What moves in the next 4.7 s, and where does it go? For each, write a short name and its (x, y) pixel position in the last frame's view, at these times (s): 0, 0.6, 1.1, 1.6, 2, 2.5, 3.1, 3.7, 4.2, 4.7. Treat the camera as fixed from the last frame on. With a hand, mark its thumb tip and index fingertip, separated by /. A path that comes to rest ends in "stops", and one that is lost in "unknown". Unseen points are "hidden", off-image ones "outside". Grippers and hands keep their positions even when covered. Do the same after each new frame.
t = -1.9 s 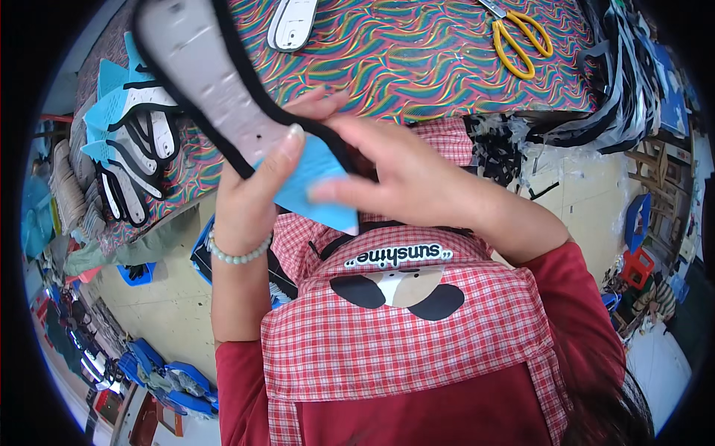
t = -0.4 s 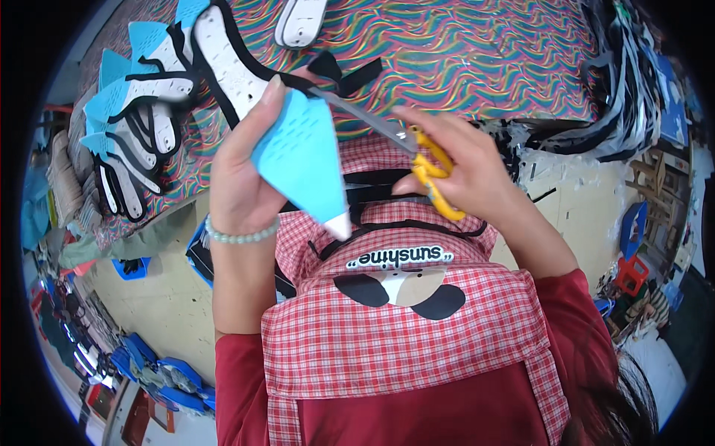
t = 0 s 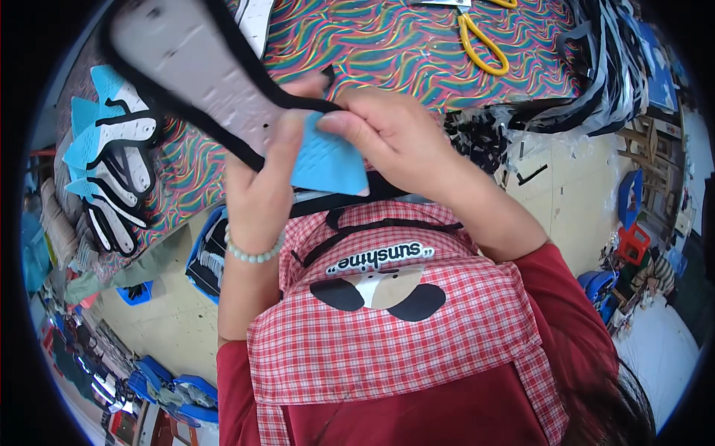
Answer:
blue-tipped white insole: (248, 111) (299, 147) (304, 149) (114, 114) (107, 130) (126, 131) hidden hidden hidden hidden
large bunch of black-edged insoles: (117, 145) (117, 145) (117, 145) (117, 145) (117, 145) (137, 131) (114, 142) (167, 88) (217, 59) (184, 41)
left hand: (271, 119)/(284, 89) (174, 145)/(205, 59) (120, 88)/(307, 23) (186, 130)/(165, 83) (116, 179)/(90, 187) (155, 178)/(123, 172) (107, 205)/(129, 143) (156, 112)/(133, 103) (180, 57)/(192, 50) (147, 47)/(152, 54)
right hand: (339, 126)/(350, 126) (301, 147)/(288, 116) (282, 142)/(286, 174) (454, 111)/(451, 86) (189, 126)/(164, 80) (184, 127)/(176, 79) (159, 160)/(155, 79) (175, 118)/(193, 59) (213, 110)/(232, 69) (173, 64)/(198, 29)

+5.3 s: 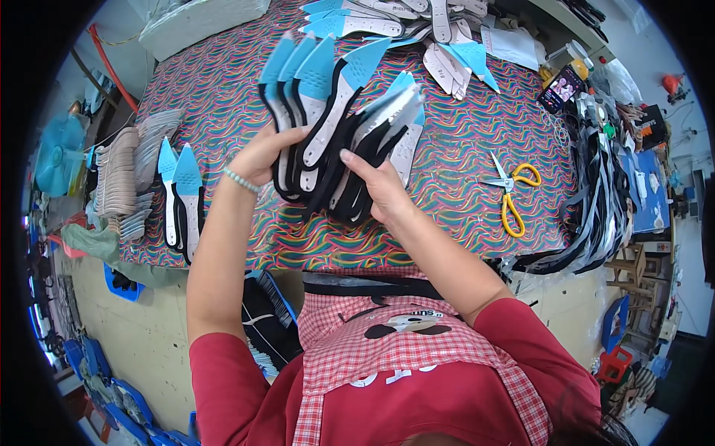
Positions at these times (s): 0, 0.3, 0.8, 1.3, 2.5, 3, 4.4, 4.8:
large bunch of black-edged insoles: (333, 134) (299, 161) (354, 172) (328, 183) (308, 193) (309, 191) (284, 177) (291, 191)
small bunch of black-edged insoles: (181, 201) (181, 201) (181, 201) (181, 201) (181, 201) (178, 191) (228, 175) (238, 208)
left hand: (304, 132)/(311, 126) (275, 182)/(275, 169) (342, 163)/(305, 134) (305, 193)/(278, 159) (221, 193)/(200, 183) (171, 192)/(162, 178) (247, 210)/(232, 182) (268, 228)/(257, 205)
right hand: (342, 157)/(348, 142) (312, 182)/(320, 156) (353, 197)/(373, 164) (317, 213)/(321, 183) (331, 195)/(344, 167) (334, 194)/(346, 170) (296, 205)/(322, 142) (309, 215)/(301, 194)

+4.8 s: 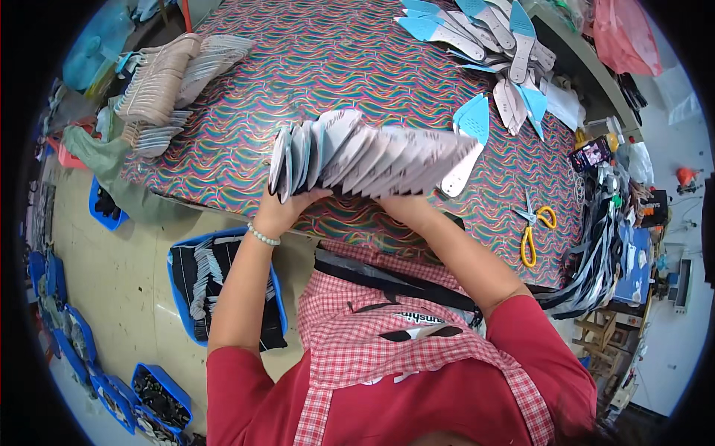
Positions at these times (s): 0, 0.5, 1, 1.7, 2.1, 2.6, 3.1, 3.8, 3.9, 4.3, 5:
large bunch of black-edged insoles: (352, 162) (329, 151) (232, 110) (230, 91) (214, 110) stops
long black fabric strip: (385, 287) (385, 287) (385, 287) (385, 287) (357, 279) (314, 307) (337, 260) (337, 269) (330, 268) (338, 270) (331, 262)
clear backing film strip: hidden hidden hidden hidden hidden hidden hidden hidden (361, 267) (364, 282) hidden
left hand: (316, 191)/(312, 163) (304, 159)/(269, 134) (213, 123)/(191, 112) (248, 128)/(234, 102) (332, 281)/(326, 279) (232, 262)/(240, 248) (337, 286)/(356, 290) (333, 276)/(342, 263) (329, 272)/(340, 261) (336, 272)/(345, 259) (327, 268)/(346, 263)
right hand: (363, 190)/(363, 168) (335, 177)/(371, 148) (236, 143)/(254, 126) (496, 338)/(500, 330) (392, 290)/(395, 282) (389, 337)/(384, 328) (362, 282)/(348, 274) (362, 283)/(360, 278) (367, 279)/(362, 275) (366, 276)/(360, 272) (367, 264)/(359, 258)

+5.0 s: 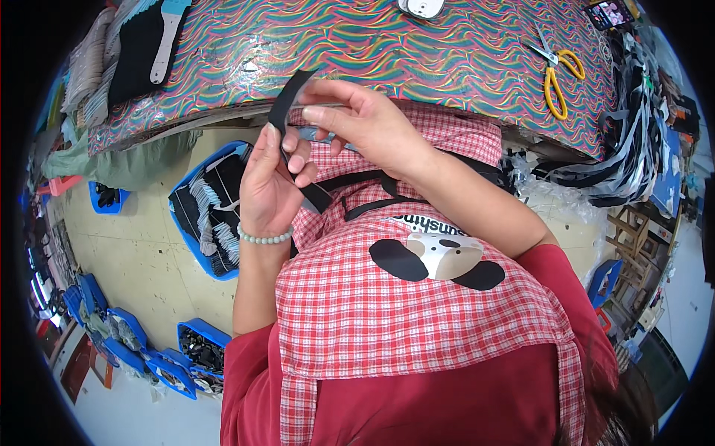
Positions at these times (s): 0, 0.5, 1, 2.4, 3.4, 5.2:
blue-tipped white insole: (425, 7) (425, 7) (425, 7) (425, 7) outside (81, 143)
long black fabric strip: (281, 128) (301, 141) (301, 153) (230, 214) (514, 45) (392, 102)
clear backing film strip: hidden hidden (310, 192) (539, 274) hidden hidden
left hand: (263, 131)/(286, 118) (292, 137)/(307, 133) (276, 130)/(280, 111) (62, 215)/(62, 201) outside (82, 121)/(95, 82)
right hand: (308, 107)/(302, 106) (306, 113)/(297, 108) (307, 113)/(301, 117) (640, 274)/(651, 272) outside (282, 115)/(287, 74)

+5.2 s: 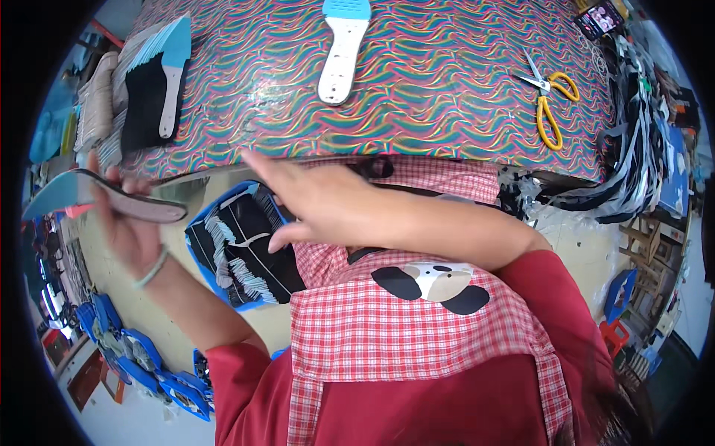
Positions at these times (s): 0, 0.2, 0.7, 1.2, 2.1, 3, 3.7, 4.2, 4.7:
blue-tipped white insole: (103, 194) (156, 163) (332, 123) (324, 131) (272, 108) (284, 74) (321, 82) (345, 151) (327, 149)
long black fabric strip: (378, 168) (324, 174) (426, 139) (413, 144) (394, 123) (407, 137) (435, 90) (450, 91) (390, 123)
left hand: (103, 183)/(109, 144) (179, 169)/(177, 144) (367, 83)/(368, 66) (367, 85)/(368, 65) (312, 35)/(340, 27) (360, 65)/(402, 79) (359, 97)/(379, 95) (428, 131)/(420, 104) (382, 79)/(399, 77)
right hand: (279, 188)/(281, 147) (289, 149)/(280, 138) (416, 96)/(411, 86) (411, 103)/(412, 92) (405, 136)/(394, 133) (424, 75)/(409, 48) (431, 119)/(427, 95) (484, 97)/(469, 53) (412, 144)/(419, 126)

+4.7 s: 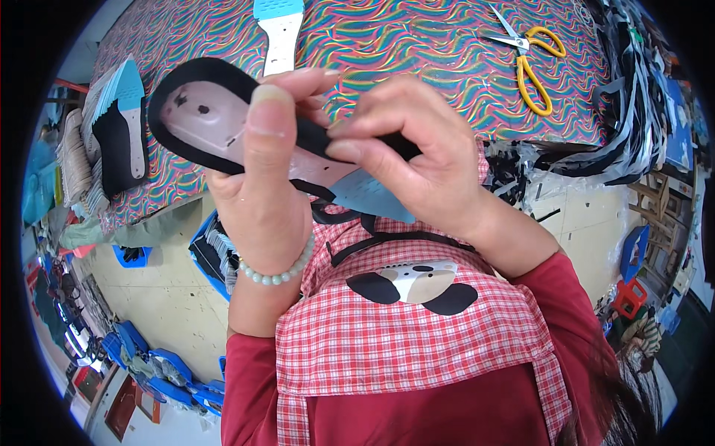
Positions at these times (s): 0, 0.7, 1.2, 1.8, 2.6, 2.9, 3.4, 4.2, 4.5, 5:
yellow-handled scissors: (526, 52) (526, 52) (526, 52) (526, 78) (414, 149) (439, 136) (493, 33) (508, 21) stops
blue-tipped white insole: (293, 156) (322, 163) (270, 112) (340, 108) (255, 112) (314, 70) (258, 73) (85, 200) (166, 92) (174, 90)
blue-tipped white insole: (280, 25) (280, 25) (280, 25) (280, 25) (280, 25) (280, 25) (280, 25) (280, 25) (280, 25) (332, 92)
long black fabric strip: (313, 136) (327, 131) (316, 169) (366, 108) (336, 102) (366, 89) (377, 112) (386, 117) (396, 137) (403, 125)
left hand: (263, 103)/(309, 80) (282, 108)/(307, 104) (281, 152)/(300, 132) (308, 97)/(340, 88) (278, 98)/(323, 81) (299, 80)/(344, 72) (300, 86)/(320, 72) (163, 231)/(160, 189) (232, 116)/(214, 86) (327, 67)/(341, 61)
right hand: (345, 153)/(346, 132) (368, 147)/(358, 150) (345, 193)/(334, 164) (528, 104)/(535, 69) (399, 197)/(406, 112) (419, 189)/(422, 94) (494, 56)/(492, 29) (364, 88)/(372, 80) (362, 72)/(374, 63) (384, 75)/(372, 70)

